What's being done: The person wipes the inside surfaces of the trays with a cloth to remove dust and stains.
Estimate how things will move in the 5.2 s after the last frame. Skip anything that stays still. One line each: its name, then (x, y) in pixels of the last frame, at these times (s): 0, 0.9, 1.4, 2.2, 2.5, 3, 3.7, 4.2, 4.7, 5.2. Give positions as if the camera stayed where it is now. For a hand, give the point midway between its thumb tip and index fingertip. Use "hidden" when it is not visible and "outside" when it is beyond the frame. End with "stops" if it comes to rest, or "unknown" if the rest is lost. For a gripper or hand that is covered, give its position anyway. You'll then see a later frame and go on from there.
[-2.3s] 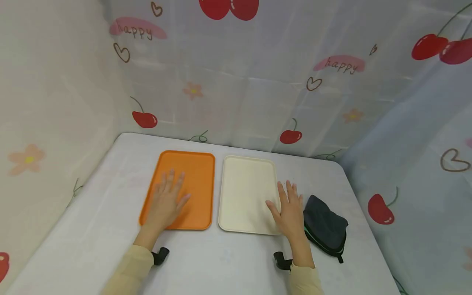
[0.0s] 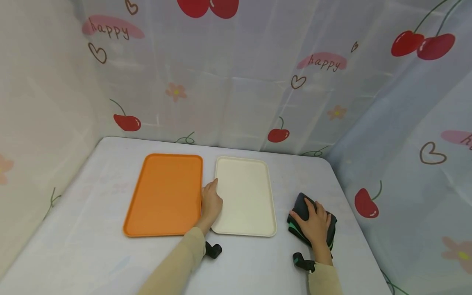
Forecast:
cream rectangular tray: (243, 196) (243, 196) (246, 196) (246, 196) (246, 196) (247, 198) (246, 200) (251, 202) stops
dark gray and green cloth: (310, 220) (310, 220) (311, 220) (308, 222) (307, 219) (310, 208) (288, 189) (279, 184) (277, 184) (263, 182)
right hand: (301, 206) (301, 206) (302, 205) (303, 205) (304, 205) (315, 193) (293, 168) (288, 162) (281, 159) (263, 157)

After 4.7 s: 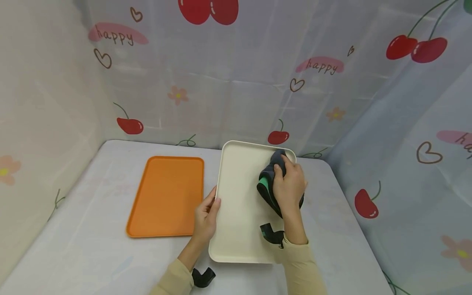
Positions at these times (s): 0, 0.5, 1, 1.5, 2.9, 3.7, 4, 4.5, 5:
dark gray and green cloth: (277, 183) (263, 181) (241, 178) (239, 180) (264, 184) (280, 189) (280, 190) (277, 190) (275, 191)
right hand: (281, 159) (263, 158) (236, 158) (231, 161) (259, 163) (277, 167) (278, 167) (276, 167) (271, 170)

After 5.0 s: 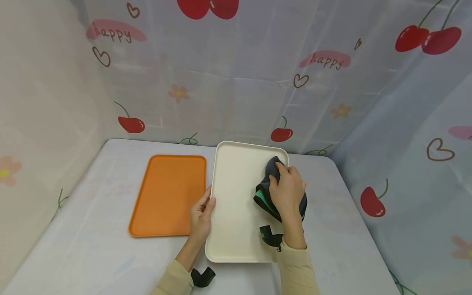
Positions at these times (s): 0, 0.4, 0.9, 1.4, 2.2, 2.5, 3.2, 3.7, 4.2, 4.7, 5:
dark gray and green cloth: (278, 191) (259, 194) (238, 200) (234, 201) (248, 203) (262, 205) (274, 207) (273, 207) (265, 206) (249, 206) (240, 205)
right hand: (274, 169) (255, 172) (233, 178) (229, 179) (247, 178) (264, 181) (281, 183) (281, 183) (272, 182) (250, 181) (236, 182)

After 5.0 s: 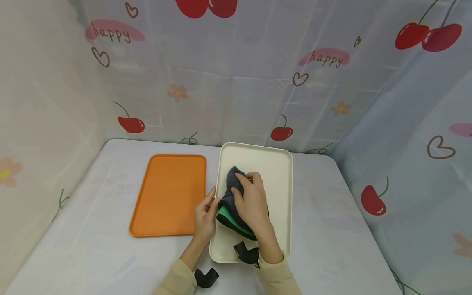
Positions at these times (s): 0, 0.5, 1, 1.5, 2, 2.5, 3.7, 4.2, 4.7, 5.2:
cream rectangular tray: (253, 203) (253, 202) (252, 200) (247, 195) (244, 193) (244, 193) (244, 193) (246, 194) stops
dark gray and green cloth: (240, 204) (237, 204) (239, 202) (252, 200) (265, 202) (272, 204) (267, 204) (257, 206) (240, 208) (235, 209)
left hand: (220, 191) (219, 190) (218, 188) (214, 184) (211, 183) (211, 183) (211, 183) (213, 184) stops
right hand: (236, 181) (226, 183) (229, 181) (245, 177) (265, 179) (275, 180) (269, 180) (255, 182) (230, 186) (221, 189)

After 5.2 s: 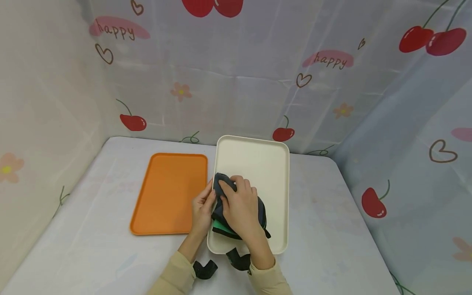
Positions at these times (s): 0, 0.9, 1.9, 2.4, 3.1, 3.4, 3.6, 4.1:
dark gray and green cloth: (237, 209) (248, 209) (276, 213) (275, 215) (256, 214) (249, 215) (244, 217) (232, 220)
right hand: (223, 188) (237, 187) (276, 189) (276, 191) (259, 189) (247, 191) (238, 193) (221, 198)

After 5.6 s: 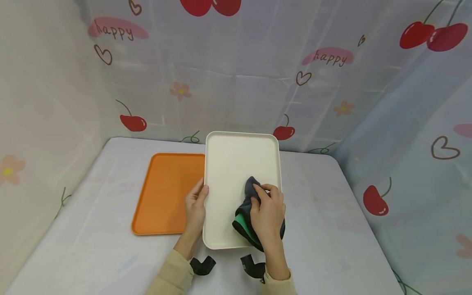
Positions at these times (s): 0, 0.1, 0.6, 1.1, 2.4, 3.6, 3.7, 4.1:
dark gray and green cloth: (257, 216) (261, 216) (270, 218) (267, 219) (227, 233) (225, 233) (226, 233) (235, 232)
right hand: (255, 191) (261, 191) (276, 193) (273, 194) (217, 210) (213, 212) (215, 212) (226, 209)

